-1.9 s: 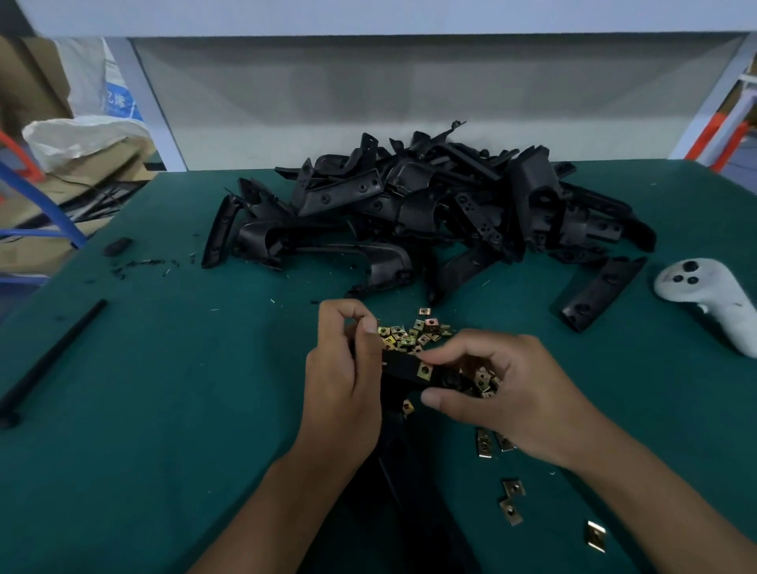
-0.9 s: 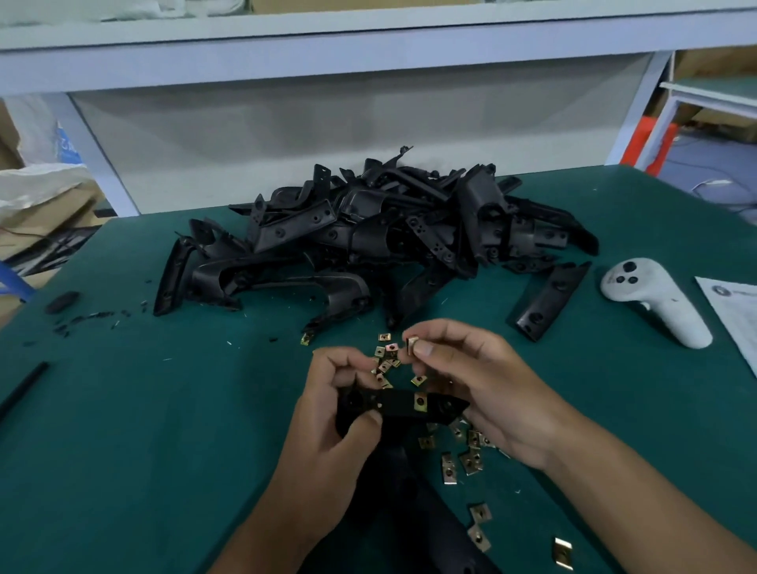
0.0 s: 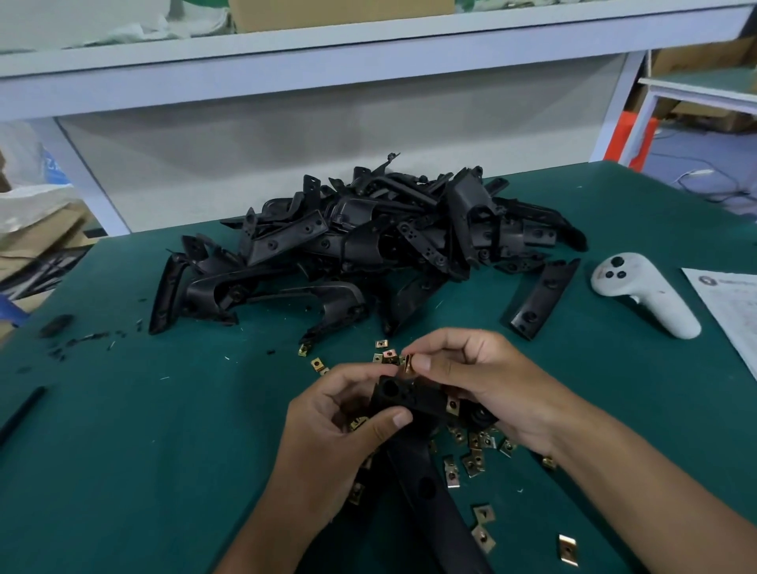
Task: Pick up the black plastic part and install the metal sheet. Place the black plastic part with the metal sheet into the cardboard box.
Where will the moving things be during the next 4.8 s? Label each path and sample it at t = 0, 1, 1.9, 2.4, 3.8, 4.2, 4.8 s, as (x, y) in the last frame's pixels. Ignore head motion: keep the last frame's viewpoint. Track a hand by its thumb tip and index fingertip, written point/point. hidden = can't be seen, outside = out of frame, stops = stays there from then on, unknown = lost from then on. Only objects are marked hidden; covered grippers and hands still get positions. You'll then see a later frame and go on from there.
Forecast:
black plastic part: (414, 456) (417, 452) (426, 423) outside hidden hidden hidden
black plastic part: (541, 298) (541, 298) (541, 298) (541, 298) (541, 298) (542, 291) (291, 396)
brass metal clip: (453, 406) (455, 406) (421, 351) outside hidden hidden hidden
brass metal clip: (408, 363) (409, 382) (377, 364) outside hidden hidden hidden
left hand: (419, 412)/(400, 371) (411, 419)/(394, 374) (380, 390)/(367, 365) outside (296, 383)/(326, 416) (294, 376)/(323, 413) (247, 354)/(274, 345)
right hand: (412, 360)/(398, 355) (406, 371)/(403, 378) (420, 375)/(420, 347) outside (538, 295)/(555, 276) (535, 266)/(536, 250) (366, 406)/(353, 376)

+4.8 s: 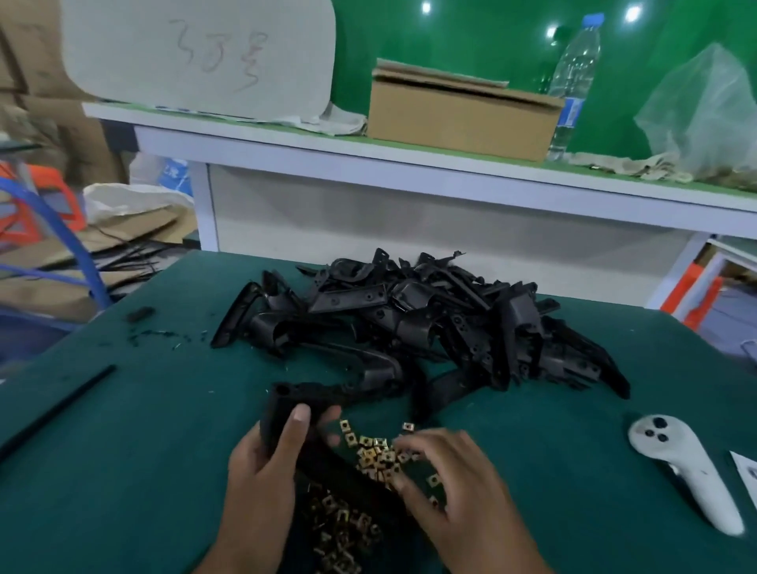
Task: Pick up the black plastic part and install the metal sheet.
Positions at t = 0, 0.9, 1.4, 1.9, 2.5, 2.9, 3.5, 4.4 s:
black plastic part: (325, 456) (319, 507) (317, 517) (381, 555) (388, 565) (378, 571) outside (368, 554)
brass metal clip: hidden (404, 465) (417, 448) (432, 442) (416, 462) (412, 484) (409, 485) (385, 470)
left hand: (304, 405)/(322, 402) (332, 432)/(323, 441) (345, 436)/(325, 442) (390, 500)/(384, 441) (401, 528)/(386, 486) (406, 526)/(402, 482) (405, 534)/(387, 485) (393, 491)/(398, 458)
right hand: (390, 491)/(380, 454) (408, 468)/(403, 473) (426, 450)/(409, 439) (431, 448)/(417, 424) (422, 463)/(409, 455) (413, 469)/(414, 471) (412, 474)/(410, 469) (444, 454)/(407, 445)

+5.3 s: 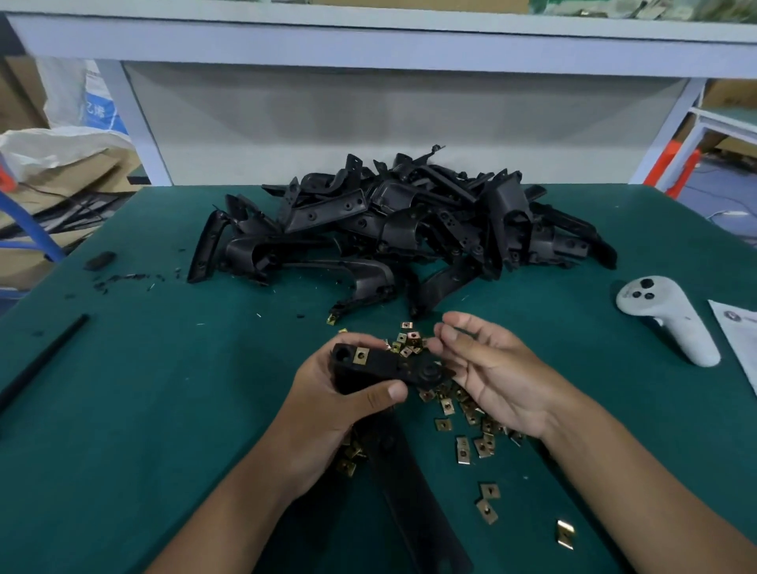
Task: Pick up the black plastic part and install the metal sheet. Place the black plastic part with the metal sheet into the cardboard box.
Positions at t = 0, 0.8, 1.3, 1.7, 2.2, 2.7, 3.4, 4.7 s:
black plastic part: (388, 436) (384, 432) (386, 438) (388, 439) (391, 440) (391, 436) (440, 414) hidden
brass metal clip: (361, 356) (367, 358) (371, 362) (369, 362) (371, 361) (361, 355) (370, 342) hidden
brass metal clip: hidden (428, 347) (422, 360) (415, 361) (416, 363) (405, 362) (422, 332) hidden
left hand: (408, 393)/(389, 355) (417, 397)/(391, 355) (418, 402)/(394, 363) (419, 401)/(395, 365) (421, 393)/(403, 364) (407, 382)/(395, 352) (401, 359)/(397, 331) (487, 376)/(488, 394)
right hand: (445, 333)/(434, 317) (434, 342)/(427, 315) (428, 350)/(420, 323) (419, 356)/(420, 343) (428, 341)/(416, 340) (406, 379)/(413, 338) (436, 344)/(435, 322) outside

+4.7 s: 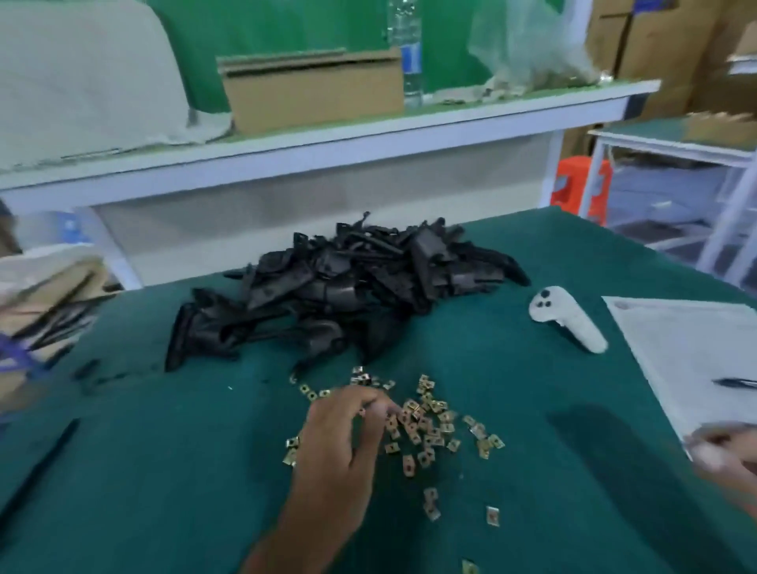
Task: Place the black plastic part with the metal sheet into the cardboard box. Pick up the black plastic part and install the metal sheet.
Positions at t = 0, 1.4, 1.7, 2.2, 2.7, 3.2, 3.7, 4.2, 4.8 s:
black plastic part: (384, 331) (331, 432) (319, 423) (348, 438) (369, 475) (380, 483) (391, 496) (416, 479) (385, 496)
brass metal clip: hidden hidden hidden (371, 365) (357, 369) (350, 405) (357, 412) (372, 411) (362, 410)
left hand: (379, 397)/(396, 411) (300, 383)/(313, 396) (273, 385)/(291, 395) (310, 393)/(322, 388) (359, 425)/(356, 413) (368, 434)/(376, 424) (376, 440)/(379, 443) (376, 443)/(378, 429) (369, 431)/(371, 445)
right hand: (660, 449)/(658, 460) (349, 389)/(342, 387) (358, 416)/(352, 406) (374, 360)/(358, 364) (357, 365)/(348, 363) (345, 395)/(352, 406) (357, 407)/(363, 407) (364, 400)/(372, 400) (362, 404)/(364, 401)

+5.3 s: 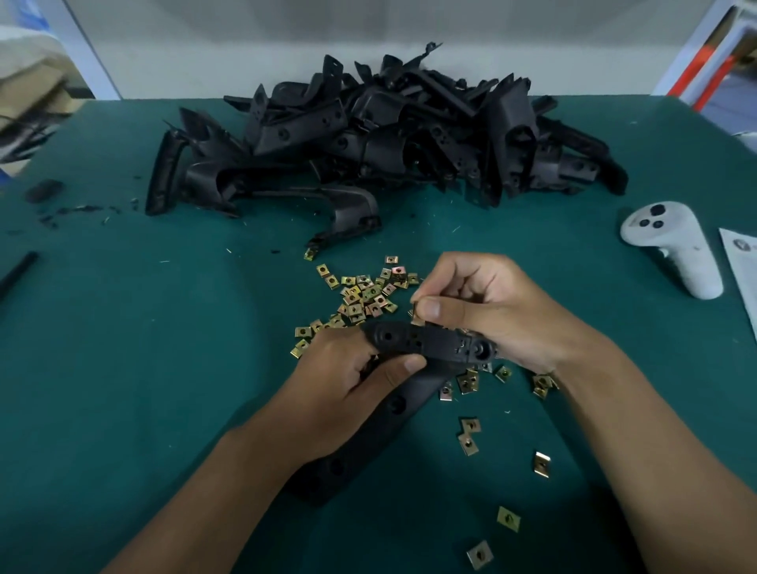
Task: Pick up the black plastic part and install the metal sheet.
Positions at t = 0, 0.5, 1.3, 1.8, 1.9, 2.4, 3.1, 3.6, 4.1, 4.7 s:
black plastic part: (399, 400) (400, 399) (380, 374) (356, 335) (349, 326) (361, 344) (363, 348) (364, 365) (361, 381) (361, 385)
brass metal clip: (418, 317) (414, 318) (384, 292) (324, 262) (316, 259) (339, 269) (343, 276) (356, 293) (363, 311) (369, 313)
brass metal clip: hidden hidden hidden hidden hidden (439, 305) (447, 279) (443, 248) (412, 282) (413, 293)
left hand: (418, 343)/(399, 371) (420, 344)/(401, 366) (396, 320)/(389, 286) (339, 275)/(331, 251) (328, 273)/(321, 250) (351, 289)/(347, 262) (362, 300)/(353, 273) (397, 316)/(371, 286) (406, 332)/(396, 297) (411, 331)/(396, 298)
right hand: (419, 305)/(421, 304) (414, 312)/(417, 311) (409, 310)/(382, 277) (406, 307)/(399, 283) (406, 305)/(403, 289) (411, 314)/(418, 310) (449, 268)/(441, 261) (448, 250)/(433, 232) (418, 273)/(402, 261) (415, 287)/(404, 281)

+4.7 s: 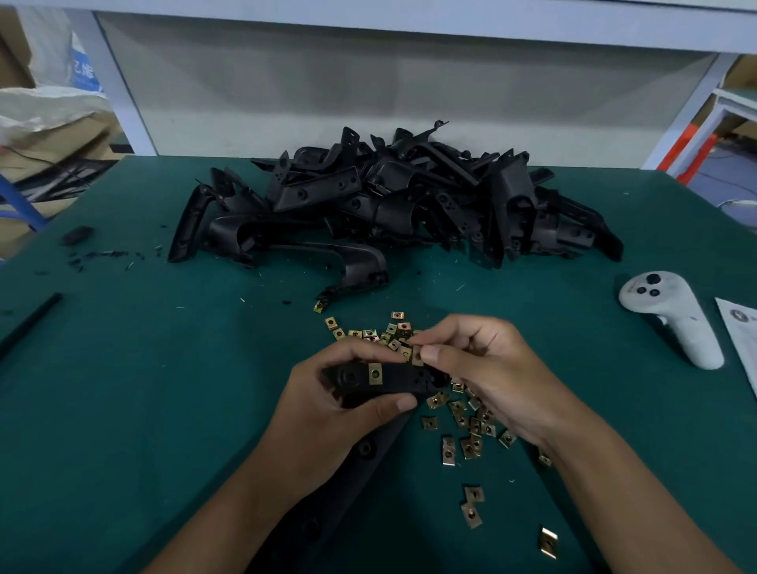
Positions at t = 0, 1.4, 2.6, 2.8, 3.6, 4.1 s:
brass metal clip: (375, 374) (378, 380) (378, 383) (375, 377) (363, 361) (357, 360)
left hand: (415, 394)/(401, 360) (414, 406)/(405, 368) (414, 409)/(404, 368) (408, 410)/(404, 371) (401, 380)/(390, 349) (395, 381)/(384, 350)
right hand: (420, 349)/(409, 342) (416, 364)/(411, 357) (413, 370)/(413, 364) (411, 365)/(413, 362) (407, 388)/(398, 351) (402, 375)/(398, 341)

